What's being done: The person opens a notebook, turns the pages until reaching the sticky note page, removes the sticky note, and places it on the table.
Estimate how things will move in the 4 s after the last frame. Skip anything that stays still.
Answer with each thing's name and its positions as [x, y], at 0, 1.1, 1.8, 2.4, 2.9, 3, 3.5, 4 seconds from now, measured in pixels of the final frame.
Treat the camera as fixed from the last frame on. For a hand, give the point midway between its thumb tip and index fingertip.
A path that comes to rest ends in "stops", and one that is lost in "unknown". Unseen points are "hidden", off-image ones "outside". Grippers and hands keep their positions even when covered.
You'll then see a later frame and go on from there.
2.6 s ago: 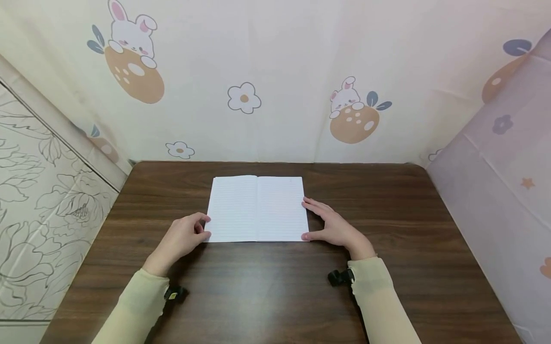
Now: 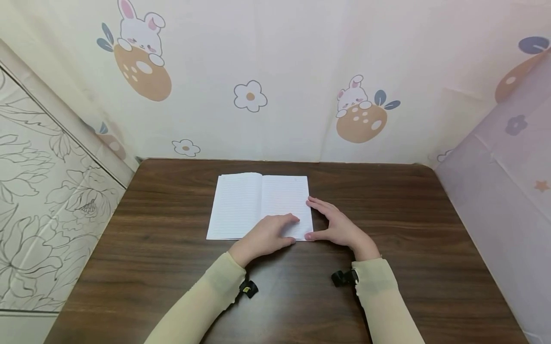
left hand: [305, 231] [305, 230] [302, 228] [301, 226] [292, 220] [289, 219] [287, 211] [280, 198]

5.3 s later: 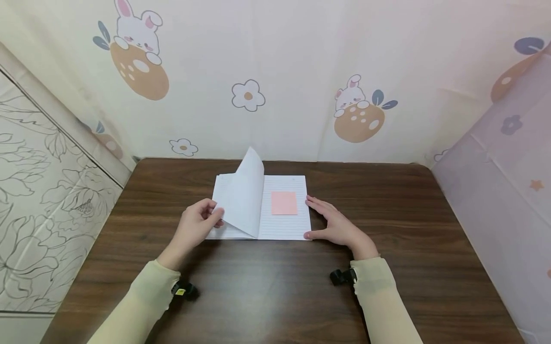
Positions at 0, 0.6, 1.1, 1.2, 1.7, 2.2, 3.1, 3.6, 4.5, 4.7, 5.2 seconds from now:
left hand: [230, 213] [219, 219] [218, 224] [219, 225] [220, 227] [219, 228] [258, 211] [254, 216] [249, 219] [249, 219] unknown

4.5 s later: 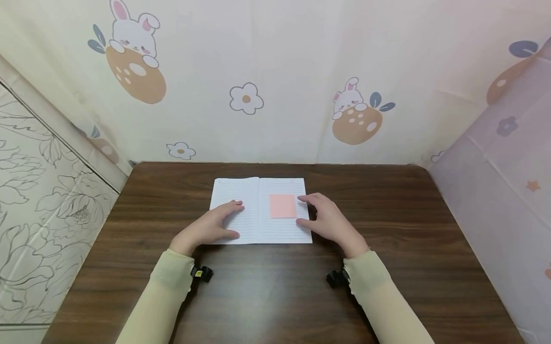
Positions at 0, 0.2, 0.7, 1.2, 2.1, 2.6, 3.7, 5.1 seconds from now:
pink sticky note: [282, 206] [282, 206] [282, 206] [283, 205] [281, 200] [283, 194] [316, 183] [332, 201]
right hand: [307, 211] [301, 209] [297, 212] [297, 211] [296, 206] [303, 199] [334, 187] [351, 210]

